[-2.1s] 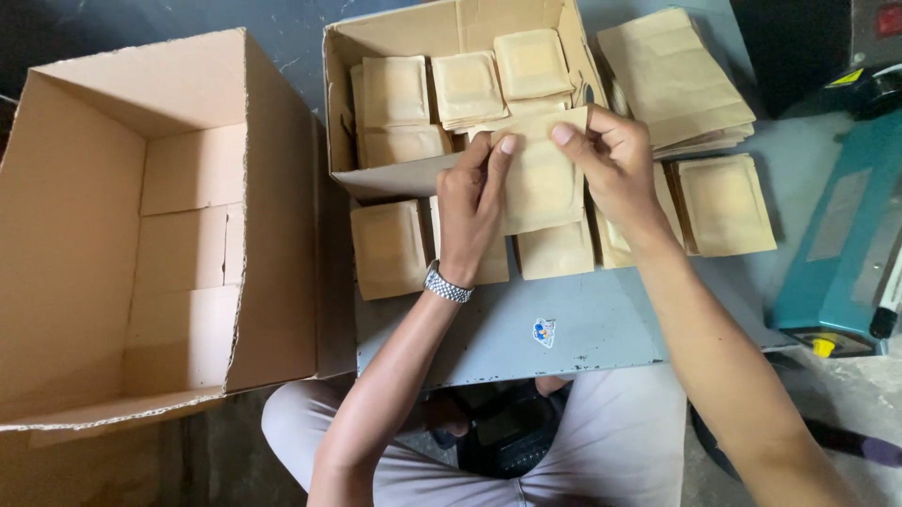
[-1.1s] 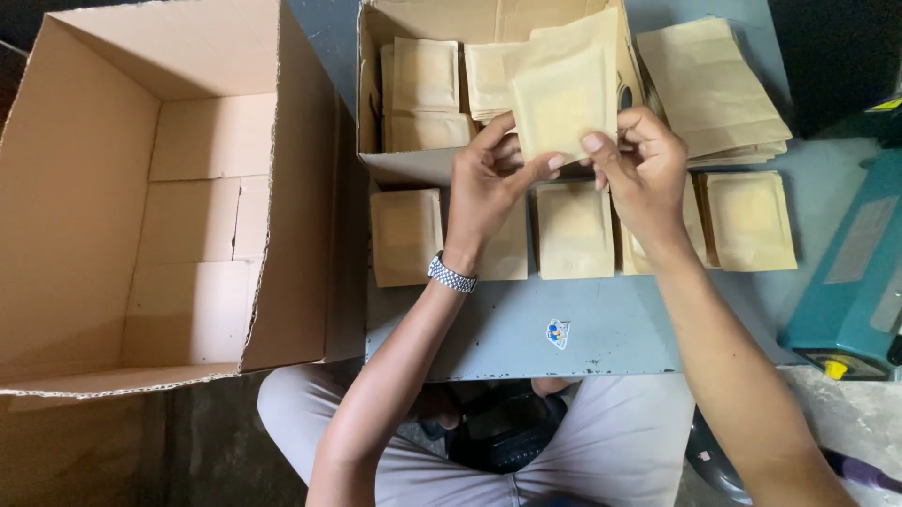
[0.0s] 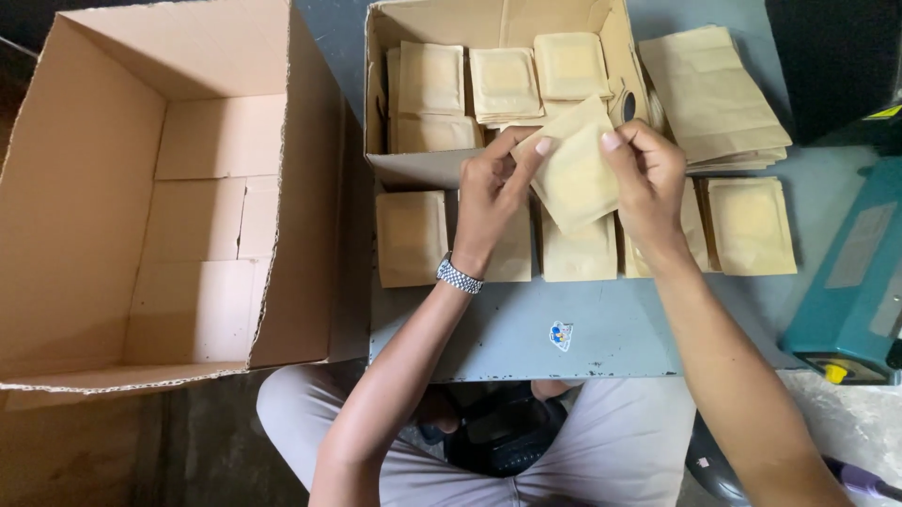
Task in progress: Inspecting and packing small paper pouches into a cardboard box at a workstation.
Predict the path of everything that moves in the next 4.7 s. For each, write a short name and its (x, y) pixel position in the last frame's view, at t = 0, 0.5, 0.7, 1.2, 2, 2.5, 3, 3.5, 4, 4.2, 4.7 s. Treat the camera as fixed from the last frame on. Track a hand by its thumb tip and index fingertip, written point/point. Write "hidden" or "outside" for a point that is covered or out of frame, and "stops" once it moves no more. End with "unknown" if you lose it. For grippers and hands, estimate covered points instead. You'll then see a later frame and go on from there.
tan paper pouch: (575, 166) (579, 181) (577, 194) (572, 181) (597, 145) (583, 138) (580, 166) (587, 185) (574, 210) (571, 208) (586, 151)
left hand: (541, 149)/(548, 142) (551, 155)/(548, 167) (561, 158)/(554, 175) (529, 143)/(542, 164) (559, 163)/(562, 173) (529, 144)/(548, 151) (533, 148)/(509, 191) (543, 154)/(552, 177) (562, 168)/(569, 175) (556, 163)/(563, 173) (566, 174)/(557, 161)
right hand: (614, 136)/(611, 158) (606, 143)/(611, 150) (578, 156)/(591, 153) (612, 135)/(614, 151) (608, 131)/(612, 135) (593, 154)/(592, 150) (589, 158)/(594, 157) (630, 133)/(621, 156) (573, 166)/(581, 162) (585, 158)/(591, 156) (594, 147)/(594, 148)

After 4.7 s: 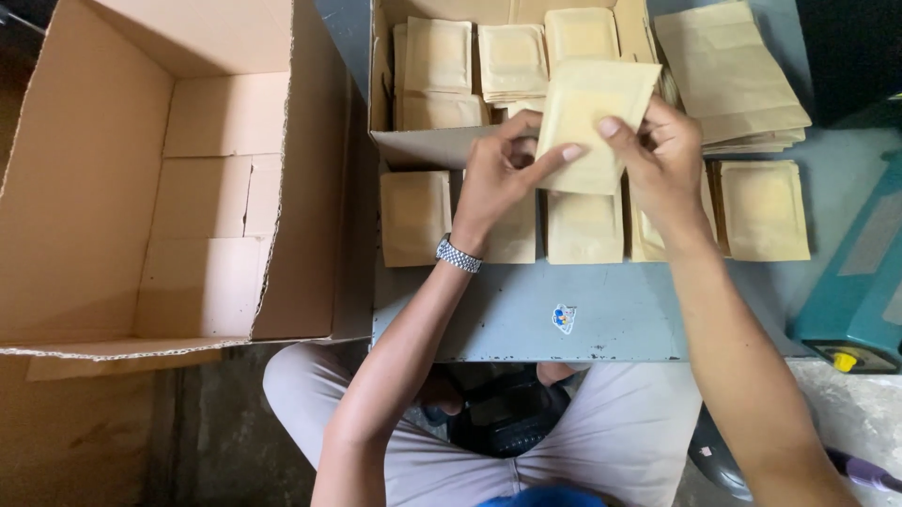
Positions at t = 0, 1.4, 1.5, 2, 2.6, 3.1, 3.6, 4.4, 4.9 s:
tan paper pouch: (592, 124) (581, 79) (586, 79) (570, 99) (531, 121) (517, 132) (502, 197) (498, 212) (496, 214)
left hand: (570, 147)/(562, 135) (556, 149)/(537, 97) (557, 149)/(539, 98) (544, 148)/(530, 95) (515, 191)/(499, 134) (487, 171)/(474, 145) (473, 195)/(463, 208) (469, 239)/(470, 199) (469, 269)/(479, 207)
right hand: (600, 119)/(600, 121) (594, 136)/(627, 85) (593, 136)/(623, 93) (577, 160)/(605, 108) (555, 189)/(575, 128) (545, 198)/(562, 138) (536, 199)/(539, 177) (523, 211)/(522, 179) (511, 257)/(503, 196)

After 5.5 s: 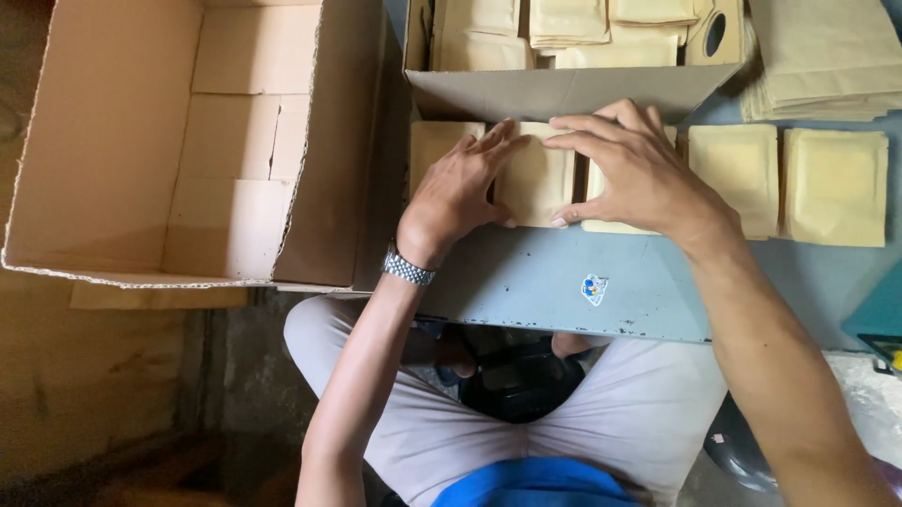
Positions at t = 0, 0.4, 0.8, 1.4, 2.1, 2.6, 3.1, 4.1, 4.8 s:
tan paper pouch: (616, 54) (616, 54) (616, 54) (616, 54) (618, 55) (616, 56) (618, 59) (639, 50) outside
left hand: (506, 228)/(526, 140) (518, 175)/(524, 119) (490, 15)/(491, 1) (448, 13)/outside (449, 3)/outside (445, 7)/outside (444, 6)/outside (443, 5)/outside outside
right hand: (559, 228)/(555, 149) (576, 194)/(569, 127) (665, 68)/(660, 65) (690, 37)/(680, 29) (574, 48)/(557, 59) (568, 66)/(566, 66) (583, 52)/(571, 55) (601, 58)/(589, 50) outside

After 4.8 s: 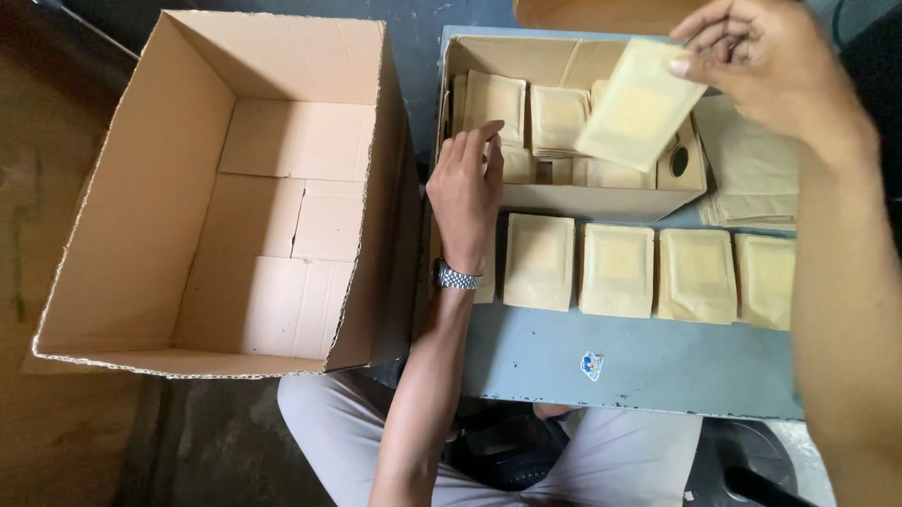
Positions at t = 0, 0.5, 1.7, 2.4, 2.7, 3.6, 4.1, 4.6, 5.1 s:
tan paper pouch: (641, 106) (555, 151) (580, 172) (592, 198) (585, 194) (547, 174) (550, 173) (577, 195) (593, 206)
left hand: (495, 136)/(495, 125) (498, 156)/(512, 158) (515, 151)/(525, 172) (548, 168)/(566, 169) (542, 166)/(557, 166) (478, 171)/(503, 166) (478, 174)/(504, 166) (523, 175)/(539, 170) (556, 189)/(567, 181)
right hand: (671, 71)/(681, 47) (606, 142)/(626, 112) (639, 172)/(633, 213) (666, 167)/(648, 190) (644, 169)/(631, 200) (616, 183)/(604, 218) (631, 186)/(611, 213) (654, 181)/(627, 191) (663, 177)/(644, 196)

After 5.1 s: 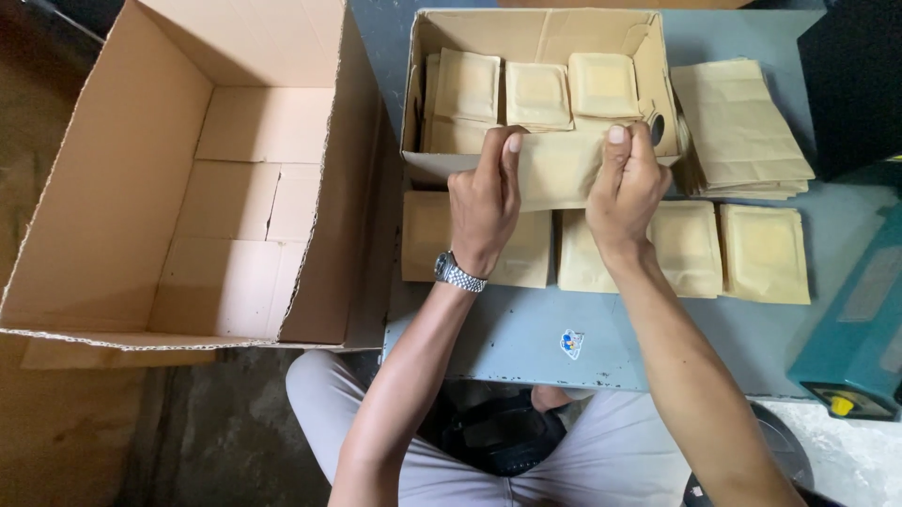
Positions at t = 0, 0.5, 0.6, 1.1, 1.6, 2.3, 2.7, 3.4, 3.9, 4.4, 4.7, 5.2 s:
tan paper pouch: (561, 169) (564, 172) (563, 172) (634, 209) (760, 265) outside outside outside outside stops
teal heat sealer with press arm: (857, 317) (857, 317) (857, 317) (857, 317) (857, 317) (857, 317) outside outside outside stops
left hand: (513, 145)/(526, 138) (521, 151)/(532, 142) (519, 153)/(532, 144) (565, 181)/(588, 178) (732, 265)/(707, 253) outside/(884, 282) outside outside (896, 252)/outside (888, 259)/outside stops
right hand: (624, 128)/(608, 153) (628, 130)/(612, 151) (630, 131)/(614, 152) (702, 225)/(667, 253) (826, 309)/(775, 338) outside outside outside outside stops

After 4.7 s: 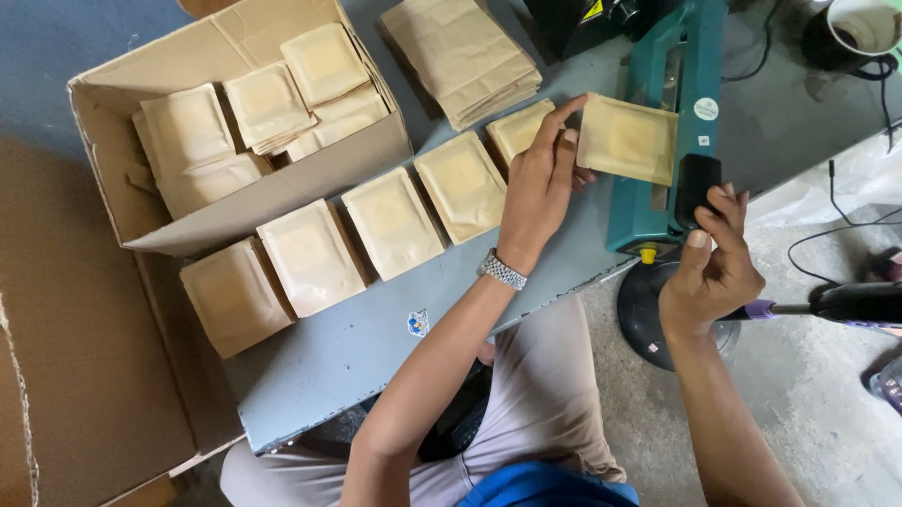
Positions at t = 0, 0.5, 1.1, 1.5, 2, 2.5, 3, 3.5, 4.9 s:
left hand: (569, 135)/(581, 100) (569, 135)/(581, 100) (564, 133)/(581, 101) (568, 136)/(578, 101) (568, 136)/(585, 109) (559, 147)/(586, 110) (568, 154)/(592, 111) (577, 157)/(603, 130) (593, 147)/(575, 148)
right hand: (703, 231)/(700, 212) (702, 233)/(702, 211) (703, 233)/(701, 212) (702, 231)/(701, 213) (700, 232)/(701, 213) (699, 233)/(699, 214) (700, 233)/(701, 214) (699, 232)/(699, 214) (752, 212)/(748, 187)

